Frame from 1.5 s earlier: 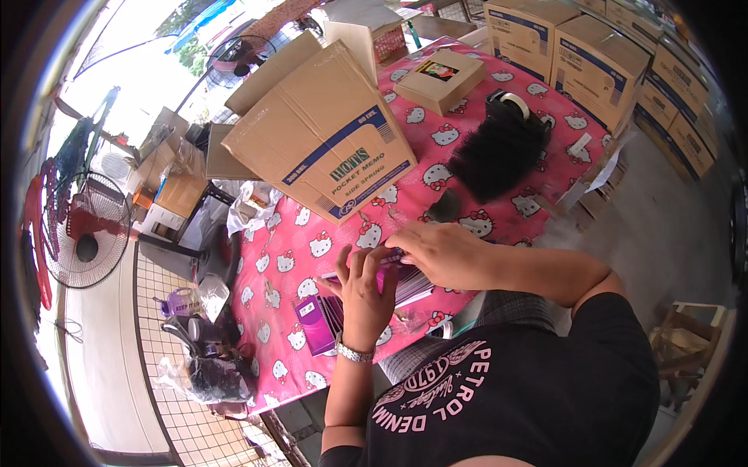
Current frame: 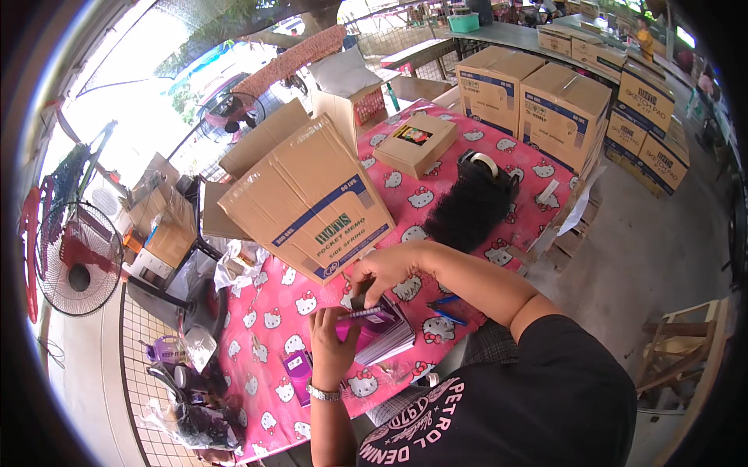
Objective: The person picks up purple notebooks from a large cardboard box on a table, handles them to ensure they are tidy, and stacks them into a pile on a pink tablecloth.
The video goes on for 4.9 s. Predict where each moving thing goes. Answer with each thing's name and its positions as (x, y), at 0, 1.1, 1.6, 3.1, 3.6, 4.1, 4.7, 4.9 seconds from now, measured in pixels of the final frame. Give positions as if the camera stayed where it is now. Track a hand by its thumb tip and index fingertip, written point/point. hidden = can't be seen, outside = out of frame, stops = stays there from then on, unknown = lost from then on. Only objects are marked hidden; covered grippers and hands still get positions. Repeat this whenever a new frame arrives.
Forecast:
purple notebook: (367, 323) (364, 322) (355, 310) (305, 307) (306, 366) (298, 377) stops
purple notebook: hidden hidden (364, 338) (364, 338) (364, 338) (364, 338) (368, 321) (373, 320)
dark grey rubber pad: (361, 294) (343, 297) (405, 273) stops
blue-handled pliers: (445, 309) (445, 309) (445, 309) (367, 322) (444, 317) stops
thin black spiral coil: hidden hidden hidden hidden hidden hidden (386, 255) (374, 295)
left hand: (357, 325)/(346, 314) (340, 322)/(330, 317) (322, 314)/(324, 316) (297, 333)/(289, 323) (304, 362)/(295, 342) (314, 343)/(301, 326) (353, 325)/(353, 312) (361, 312)/(355, 304)
right hand: (374, 307)/(362, 299) (340, 295)/(330, 302) (414, 304)/(414, 271) (373, 329)/(356, 302) (440, 243)/(442, 236) (442, 232)/(441, 231) (398, 256)/(386, 248) (380, 295)/(372, 288)

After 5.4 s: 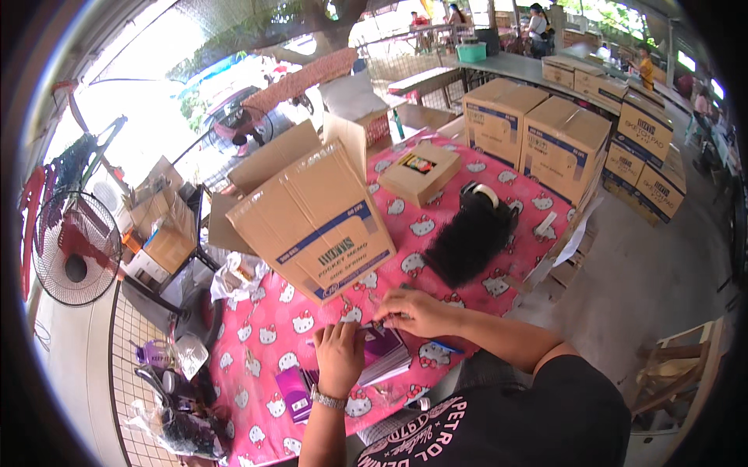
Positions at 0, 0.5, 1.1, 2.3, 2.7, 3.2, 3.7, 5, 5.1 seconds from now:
purple notebook: (374, 344) (377, 338) (376, 338) (365, 345) (366, 342) (363, 330) (365, 319) (290, 387) (290, 387)
dark grey rubber pad: (410, 295) (410, 295) (411, 292) (362, 311) (361, 306) (408, 303) stops
blue-handled pliers: (445, 347) (445, 347) (445, 347) (445, 347) (445, 347) (447, 339) (364, 349) (445, 337) (445, 337)
thin black spiral coil: (374, 326) (374, 324) (372, 321) (365, 329) (362, 325) (356, 307) (359, 308) hidden hidden
left hand: (363, 333)/(359, 327) (373, 336)/(368, 325) (375, 334)/(367, 324) (343, 341)/(337, 329) (347, 338)/(340, 327) (338, 331)/(339, 332) (342, 338)/(341, 333) (383, 359)/(379, 345) (387, 361)/(385, 347)
right hand: (388, 325)/(379, 317) (386, 335)/(371, 314) (400, 300)/(408, 277) (385, 313)/(363, 307) (376, 309)/(356, 304) (444, 343)/(438, 322) (369, 359)/(354, 334) (436, 264)/(435, 261) (436, 262)/(431, 257)

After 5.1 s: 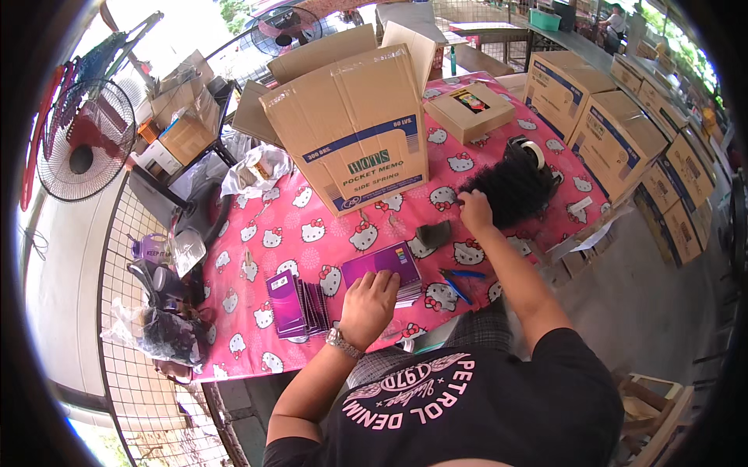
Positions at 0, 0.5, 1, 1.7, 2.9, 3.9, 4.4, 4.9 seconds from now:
purple notebook: (381, 266) (390, 267) (392, 268) (393, 263) (377, 266) (382, 260) (379, 256) (370, 242)
dark grey rubber pad: (434, 236) hidden hidden (433, 231) (381, 235) (433, 224) (434, 231) (434, 231)
blue-handled pliers: (459, 281) (459, 281) (459, 281) (459, 281) (459, 281) (459, 281) (456, 269) (364, 283)
thin black spiral coil: hidden (405, 241) (396, 244) (394, 246) (373, 250) (377, 238) (373, 237) (366, 234)
left hand: (394, 293)/(397, 277) (385, 258)/(381, 247) (388, 259)/(385, 247) (395, 258)/(394, 256) (350, 264)/(344, 250) (350, 253)/(344, 242) (348, 261)/(343, 253) (347, 266)/(344, 258)
right hand: (464, 204)/(460, 197) (417, 248)/(405, 236) (412, 252)/(399, 237) (427, 242)/(425, 221) (405, 238)/(400, 231) (431, 230)/(430, 221) (452, 278)/(459, 250) (373, 298)/(364, 267)

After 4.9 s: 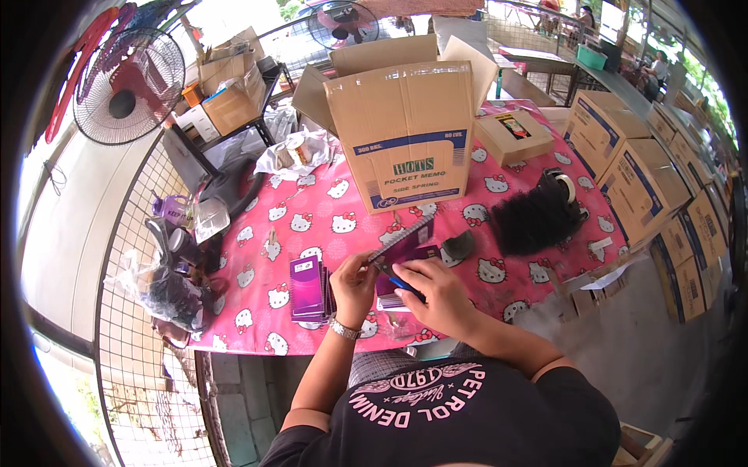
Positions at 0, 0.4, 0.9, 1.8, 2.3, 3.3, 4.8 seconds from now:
purple notebook: (403, 243) (322, 252) (303, 285) stops
dark grey rubber pad: (459, 245) (459, 245) (459, 245) (459, 245) (459, 245) (459, 245) (431, 238)
blue-handled pliers: (399, 279) (469, 267) (478, 302) stops
thin black spiral coil: hidden hidden hidden (440, 248) (445, 244) (429, 252) (424, 254)
left hand: (377, 262)/(376, 254) (301, 251)/(304, 243) (370, 263)/(365, 242) (417, 257)/(412, 252) (420, 257)/(417, 253) (424, 269)/(422, 255) (407, 261)/(408, 245)
right hand: (400, 296)/(397, 265) (464, 279)/(469, 256) (492, 235)/(493, 230) (449, 256)/(443, 246) (454, 250)/(447, 245) (436, 263)/(429, 245) (449, 244)/(425, 234)

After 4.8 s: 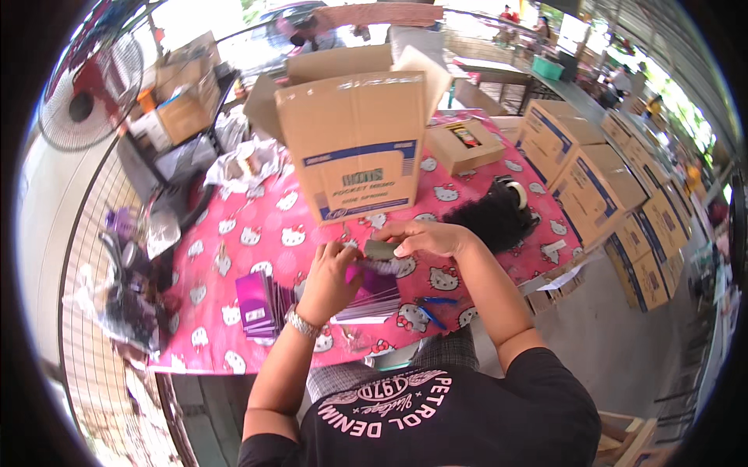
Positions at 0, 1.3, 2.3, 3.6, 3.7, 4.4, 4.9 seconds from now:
purple notebook: (369, 280) (372, 277) (371, 275) (366, 278) (369, 267) (369, 270) (367, 263)
dark grey rubber pad: (381, 249) (409, 257) (409, 257) (395, 240) (413, 259) (412, 252) (412, 252)
blue-handled pliers: (434, 309) (434, 309) (434, 309) (434, 309) (434, 309) (361, 296) (355, 297)
thin black spiral coil: (374, 265) (376, 260) (374, 261) (366, 259) (368, 250) (369, 257) (365, 256)
left hand: (357, 273)/(358, 257) (369, 270)/(358, 258) (362, 273)/(353, 256) (349, 266)/(340, 256) (344, 258)/(338, 254) (340, 271)/(338, 266) (338, 281)/(338, 275)
right hand: (399, 254)/(375, 244) (386, 244)/(380, 243) (392, 244)/(395, 239) (394, 253)/(394, 236) (404, 273)/(408, 244) (361, 305)/(356, 275) (354, 305)/(350, 280)

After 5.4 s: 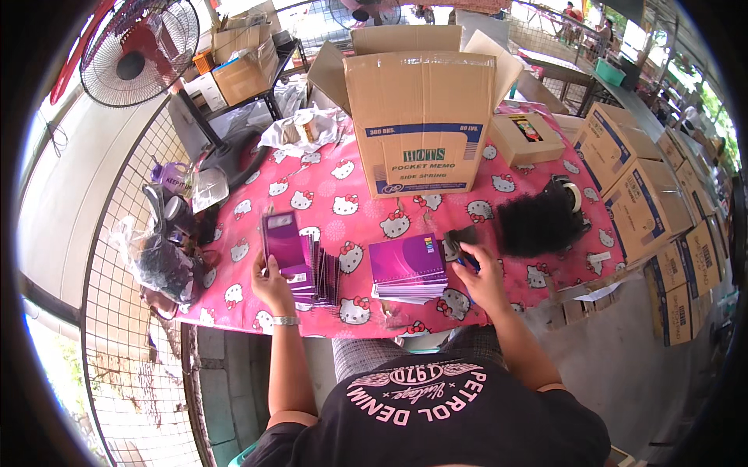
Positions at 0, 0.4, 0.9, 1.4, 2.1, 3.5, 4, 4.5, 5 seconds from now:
purple notebook: (282, 242) (295, 266) stops
dark grey rubber pad: (463, 237) (463, 237) (463, 237) (463, 237) (463, 237) hidden (445, 219) (462, 250) (454, 255)
blue-handled pliers: (465, 259) (470, 298) stops
thin black spiral coil: hidden hidden hidden (443, 239) (438, 246) (431, 246) (420, 247) (425, 258) (423, 260)
left hand: (271, 256)/(267, 249) (282, 285)/(273, 278) (416, 288)/(421, 274) (418, 251)/(415, 244) (431, 263)/(433, 249) (424, 263)/(425, 255) (410, 262)/(411, 248) (427, 272)/(416, 252) (423, 272)/(413, 251)
right hand: (454, 267)/(463, 245) (479, 240)/(486, 234) (501, 216)/(499, 211) (455, 246)/(448, 236) (445, 268)/(446, 244) (449, 227)/(448, 222) (433, 230)/(434, 218) (467, 267)/(435, 239) (460, 267)/(432, 239)

